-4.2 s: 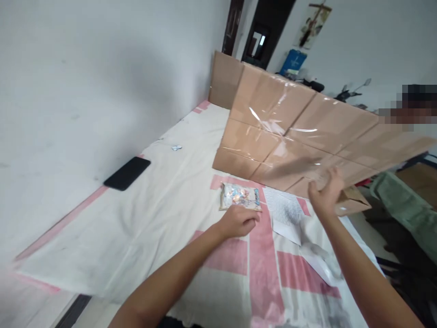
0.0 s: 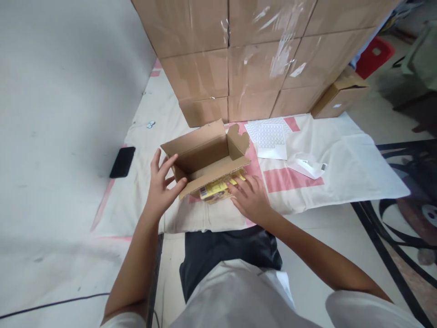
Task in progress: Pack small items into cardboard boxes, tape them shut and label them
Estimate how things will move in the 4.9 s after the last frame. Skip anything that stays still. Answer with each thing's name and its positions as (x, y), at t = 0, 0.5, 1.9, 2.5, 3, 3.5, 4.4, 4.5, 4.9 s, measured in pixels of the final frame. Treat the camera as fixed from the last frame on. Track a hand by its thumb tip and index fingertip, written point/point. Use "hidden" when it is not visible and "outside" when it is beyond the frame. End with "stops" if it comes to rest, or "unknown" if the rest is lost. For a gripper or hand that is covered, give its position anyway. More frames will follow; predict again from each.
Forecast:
small brown cardboard box: (206, 162) (192, 183) (236, 186) (235, 179) (234, 175) (239, 178) (231, 179) stops
yellow snack carton: (222, 187) (290, 148) (275, 189) (286, 197) (286, 197) hidden hidden hidden hidden
left hand: (186, 179)/(176, 157) (186, 189)/(183, 169) (210, 193)/(204, 175) unknown
right hand: (234, 196)/(226, 185) (271, 193)/(267, 160) (265, 188)/(255, 176) unknown

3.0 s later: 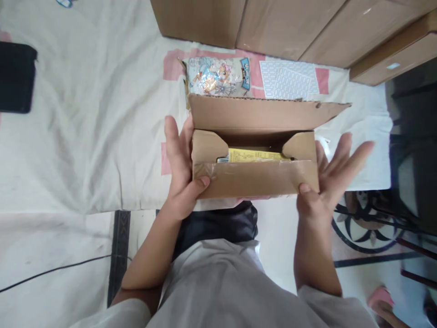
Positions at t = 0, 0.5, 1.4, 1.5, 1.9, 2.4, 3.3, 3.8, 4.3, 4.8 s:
small brown cardboard box: (255, 155) (251, 156) (240, 158) (241, 161) (239, 160) (236, 160) (225, 152) (231, 161) (237, 172) (259, 257)
strip of clear tape: hidden hidden hidden hidden hidden hidden hidden (311, 164) (309, 233) (278, 296)
left hand: (210, 174)/(172, 111) (234, 183)/(234, 155) (240, 190)/(237, 159) (243, 192)/(238, 156) (240, 189)/(242, 155) (242, 189)/(243, 155) (241, 195)/(240, 156) (234, 191)/(244, 161) (236, 190)/(244, 165) (282, 305)/(265, 285)
right hand: (305, 176)/(359, 133) (268, 162)/(269, 146) (345, 151)/(341, 147) (340, 148)/(334, 151) (334, 154)/(339, 155) (340, 161)/(345, 173) (327, 159)/(330, 171) (319, 160)/(328, 171) (365, 270)/(329, 244) (281, 312)/(271, 281)

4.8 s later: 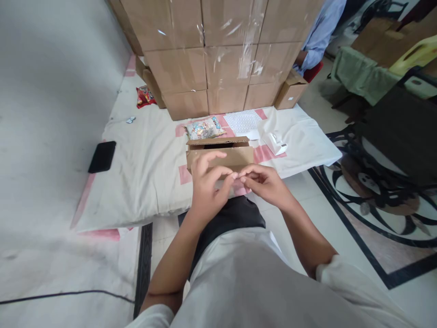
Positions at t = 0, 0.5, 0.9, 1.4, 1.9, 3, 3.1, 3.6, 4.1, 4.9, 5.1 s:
strip of clear tape: (238, 178) (185, 161) (203, 152) (204, 150) (205, 155) (206, 153) (206, 153) (208, 152) (207, 149) (204, 150) (204, 147)
left hand: (235, 172)/(233, 177) (179, 158)/(177, 168) (198, 147)/(198, 154) (201, 144)/(201, 144) (203, 146)/(202, 150) (201, 145)/(202, 149) (203, 145)/(203, 149) (213, 151)/(203, 147) (205, 131)/(198, 145) (205, 138)/(202, 148) (202, 130)/(199, 144)
right hand: (238, 179)/(238, 180) (237, 150)/(234, 137) (218, 157)/(217, 141) stops

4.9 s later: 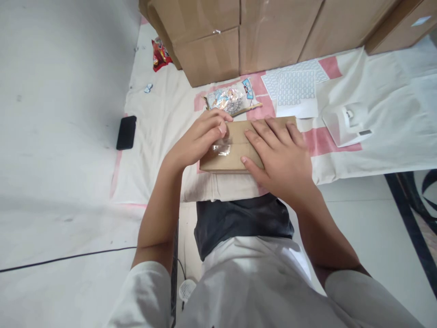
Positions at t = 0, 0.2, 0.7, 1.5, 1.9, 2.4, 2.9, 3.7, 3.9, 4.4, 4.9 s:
small brown cardboard box: (249, 145) (248, 145) (248, 145) (250, 145) (251, 146) (250, 145) (250, 143) (248, 146) (247, 147) (249, 147) (248, 157)
sheet of white labels: (296, 94) (296, 94) (296, 94) (296, 94) (296, 94) (296, 94) (296, 94) (296, 94) (296, 94) (301, 69) (299, 66)
left hand: (224, 127)/(220, 140) (217, 118)/(214, 138) (229, 122)/(223, 138) (228, 127)/(223, 141) (230, 125)/(227, 139) (227, 136)/(221, 140) (226, 124)/(218, 117) (221, 121)/(219, 119) (222, 119)/(220, 119) (222, 118)/(221, 120) (234, 99)/(228, 107)
right hand: (245, 156)/(244, 131) (245, 156)/(246, 131) (247, 157)/(244, 131) (247, 168)/(225, 156) (240, 167)/(224, 153) (228, 175)/(226, 157) (220, 170)/(218, 147) (296, 90)/(312, 77) (283, 112)/(314, 81) (304, 76)/(314, 59) (304, 75)/(307, 69)

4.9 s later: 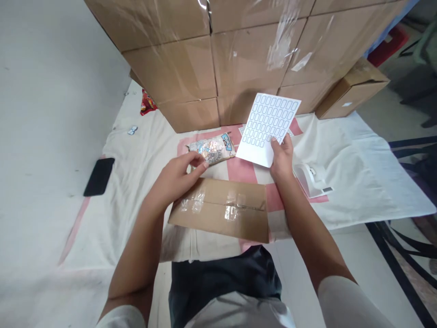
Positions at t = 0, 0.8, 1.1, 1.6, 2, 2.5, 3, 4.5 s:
small brown cardboard box: (221, 209) (221, 209) (221, 209) (221, 209) (221, 209) (221, 209) (228, 193) (220, 197)
sheet of white labels: (268, 129) (249, 141) (248, 144) (247, 142) (250, 138) (267, 153) stops
small label sticker: hidden hidden hidden hidden (237, 140) (248, 153) (275, 199) (270, 206)
left hand: (210, 164)/(205, 166) (242, 155)/(244, 152) (240, 150)/(238, 154) (239, 156)/(238, 154) (239, 141)/(237, 143) (245, 154)/(241, 150) (232, 155)/(228, 152) (231, 159)/(225, 157)
right hand: (272, 138)/(274, 132) (246, 153)/(247, 140) (243, 155)/(246, 140) (243, 156)/(247, 142) (249, 155)/(255, 137) (253, 151)/(248, 155) (278, 202)/(273, 202) (272, 209)/(271, 214)

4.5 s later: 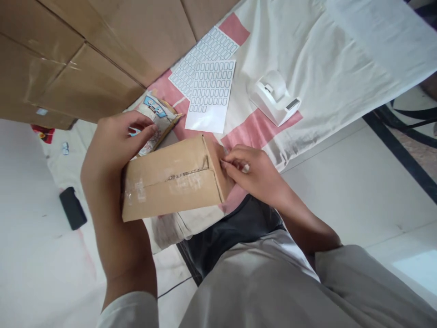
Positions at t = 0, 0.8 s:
right hand: (227, 165)/(227, 171) (231, 160)/(221, 163)

